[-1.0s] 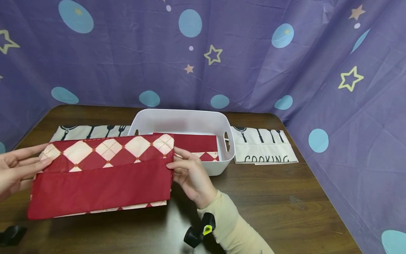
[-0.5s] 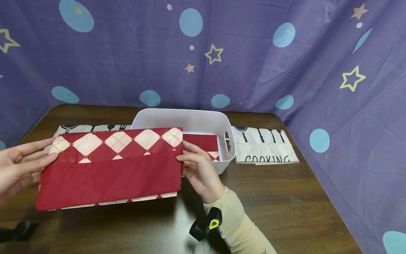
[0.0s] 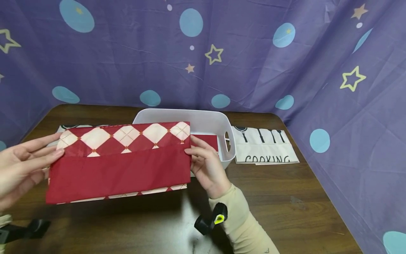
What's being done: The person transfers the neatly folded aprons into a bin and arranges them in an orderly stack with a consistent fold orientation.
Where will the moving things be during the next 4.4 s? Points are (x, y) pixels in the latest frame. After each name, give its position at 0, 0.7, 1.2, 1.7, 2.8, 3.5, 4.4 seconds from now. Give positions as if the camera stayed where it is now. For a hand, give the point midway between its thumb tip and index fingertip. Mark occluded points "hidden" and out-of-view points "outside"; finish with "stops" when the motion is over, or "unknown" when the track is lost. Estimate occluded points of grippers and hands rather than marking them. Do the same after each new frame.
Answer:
red argyle folded apron: (122, 162) (133, 154) (145, 146) (156, 141) (168, 138) (172, 135) (176, 133)
right hand: (183, 141) (194, 136) (203, 132) (210, 127) (218, 127) stops

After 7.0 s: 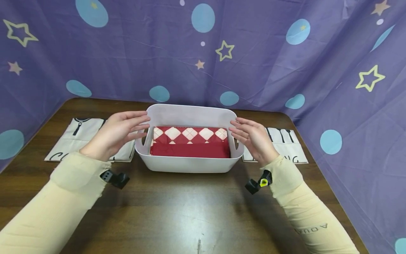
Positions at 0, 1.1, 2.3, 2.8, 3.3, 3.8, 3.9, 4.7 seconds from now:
left hand: (142, 114) (157, 115) (186, 135) (198, 148) (214, 159) (228, 169) (230, 170) (247, 173)
right hand: (233, 121) (241, 120) (257, 132) (263, 139) (269, 145) (275, 150) (276, 151) (287, 149)

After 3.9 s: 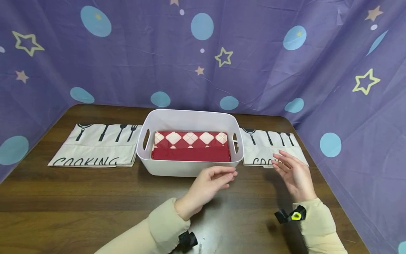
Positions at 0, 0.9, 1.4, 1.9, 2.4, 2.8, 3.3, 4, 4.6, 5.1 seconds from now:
left hand: (230, 173) (246, 176) (248, 175) (247, 172) (248, 168) (250, 168) (251, 166) (252, 164) (253, 169) (252, 171)
right hand: (275, 153) (286, 151) (290, 150) (294, 149) (294, 150) (296, 150) (299, 151) (300, 153) (301, 155) (300, 158)

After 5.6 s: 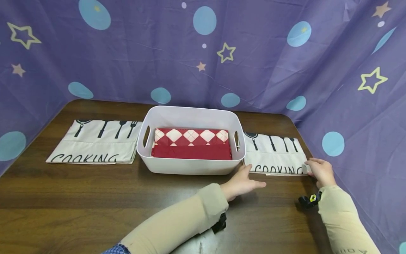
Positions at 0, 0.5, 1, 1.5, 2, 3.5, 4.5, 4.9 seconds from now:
white folded apron with COOKING print: (276, 154) (276, 156) (278, 158) (278, 160) (278, 163) (279, 167) (280, 168) (283, 173)
right hand: (303, 160) (304, 163) (306, 165) (307, 168) (308, 170) (309, 172) (305, 167) (303, 170)

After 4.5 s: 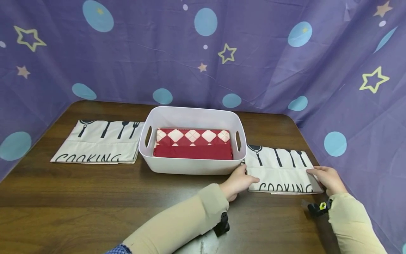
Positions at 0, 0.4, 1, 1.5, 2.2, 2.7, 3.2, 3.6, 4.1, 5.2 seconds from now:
white folded apron with COOKING print: (282, 169) (284, 174) (285, 175) (285, 176) (288, 181) (291, 181) (296, 178) (299, 175) (300, 170) (286, 159)
left hand: (249, 172) (251, 177) (252, 177) (249, 174) (252, 179) (255, 179) (260, 174) (263, 170) (263, 165) (244, 148)
right hand: (307, 168) (305, 170) (307, 171) (306, 172) (303, 175) (305, 177) (310, 176) (313, 171) (313, 166) unknown

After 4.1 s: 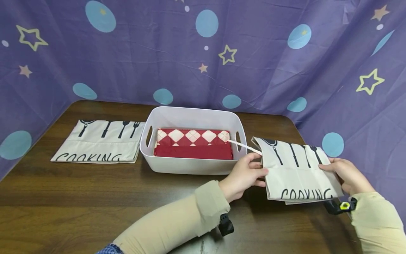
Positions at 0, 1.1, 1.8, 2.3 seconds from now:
white folded apron with COOKING print: (299, 169) (286, 158) (277, 153) (270, 151)
left hand: (263, 164) (244, 148) (233, 141) (223, 137)

